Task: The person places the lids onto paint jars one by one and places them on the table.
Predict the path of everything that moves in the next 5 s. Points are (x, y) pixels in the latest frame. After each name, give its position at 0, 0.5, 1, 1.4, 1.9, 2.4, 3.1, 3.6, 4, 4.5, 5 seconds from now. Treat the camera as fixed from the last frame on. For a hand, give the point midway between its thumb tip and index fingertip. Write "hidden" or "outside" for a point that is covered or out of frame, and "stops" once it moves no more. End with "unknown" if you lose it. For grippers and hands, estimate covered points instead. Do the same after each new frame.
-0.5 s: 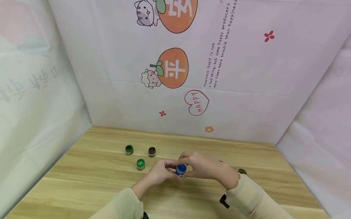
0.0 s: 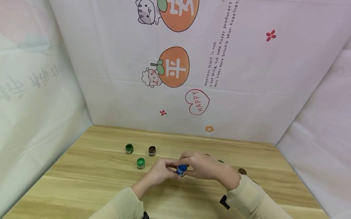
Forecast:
blue paint jar: (180, 172) (181, 172) (181, 171) (181, 172) (181, 173) (181, 173) (180, 173) (180, 174) (180, 174) (180, 168) (185, 165)
blue lid: (182, 167) (183, 167) (182, 166) (183, 167) (183, 168) (183, 168) (183, 168) (182, 170) (182, 169) (182, 165) (188, 162)
left hand: (184, 171) (185, 171) (185, 171) (186, 171) (186, 172) (186, 172) (185, 173) (185, 173) (185, 172) (184, 167) (182, 162)
right hand: (182, 171) (182, 170) (182, 169) (183, 169) (183, 171) (182, 170) (181, 172) (181, 174) (182, 172) (182, 167) (188, 165)

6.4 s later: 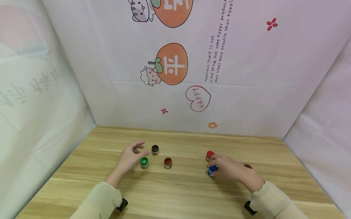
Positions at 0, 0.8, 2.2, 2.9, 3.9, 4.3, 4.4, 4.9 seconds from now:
light green paint jar: (144, 163) (144, 161) (153, 159) (157, 158) (161, 157) (166, 157) (167, 157) (171, 159)
light green lid: (238, 169) (238, 169) (238, 169) (238, 169) (236, 166) (234, 161) (232, 161) (224, 160)
left hand: (150, 147) (150, 163) (158, 162) (162, 161) (166, 158) (170, 159) (171, 159) (176, 160)
right hand: (213, 172) (212, 172) (229, 160) (233, 164) (238, 168) (236, 163) (234, 163) (225, 162)

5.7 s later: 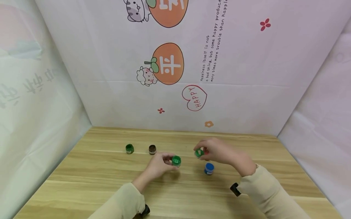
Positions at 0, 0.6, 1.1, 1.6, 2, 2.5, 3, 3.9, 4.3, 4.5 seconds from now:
light green paint jar: (176, 161) (180, 162) (181, 163) (182, 163) (181, 163) (180, 163) (183, 163) stops
light green lid: (199, 153) (185, 156) (182, 158) (183, 158) (182, 159) (181, 160) (184, 159) stops
right hand: (201, 156) (187, 159) (185, 161) (183, 161) (184, 161) (184, 161) (186, 161) (185, 163) stops

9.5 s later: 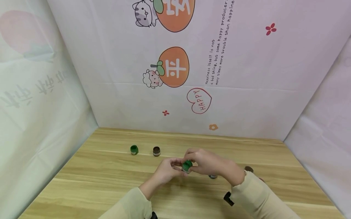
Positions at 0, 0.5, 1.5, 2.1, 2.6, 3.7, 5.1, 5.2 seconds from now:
light green paint jar: (186, 168) (190, 167) (200, 175) (199, 179) stops
light green lid: (187, 164) (191, 163) (201, 171) (200, 175) stops
left hand: (191, 168) (186, 165) (154, 152) (136, 142) (134, 141) (139, 149) (142, 149) (143, 148)
right hand: (189, 169) (191, 166) (202, 176) (201, 179) (202, 181) (206, 173) (226, 162) (226, 161)

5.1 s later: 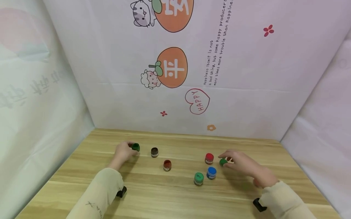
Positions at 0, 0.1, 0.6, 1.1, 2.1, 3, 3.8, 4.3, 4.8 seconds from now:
dark green paint jar: (135, 148) (136, 148) (142, 151) (146, 152) (155, 155) (165, 158) (174, 161) (180, 164) (183, 165)
dark green lid: (223, 162) (223, 162) (223, 162) (223, 161) (225, 158) (220, 159) (206, 157) (199, 159) (192, 160)
left hand: (140, 149) (141, 149) (145, 152) (150, 153) (159, 157) (169, 160) (178, 163) (184, 166) (187, 167)
right hand: (224, 162) (224, 162) (225, 162) (224, 163) (227, 160) (220, 161) (206, 160) (200, 162) (193, 165)

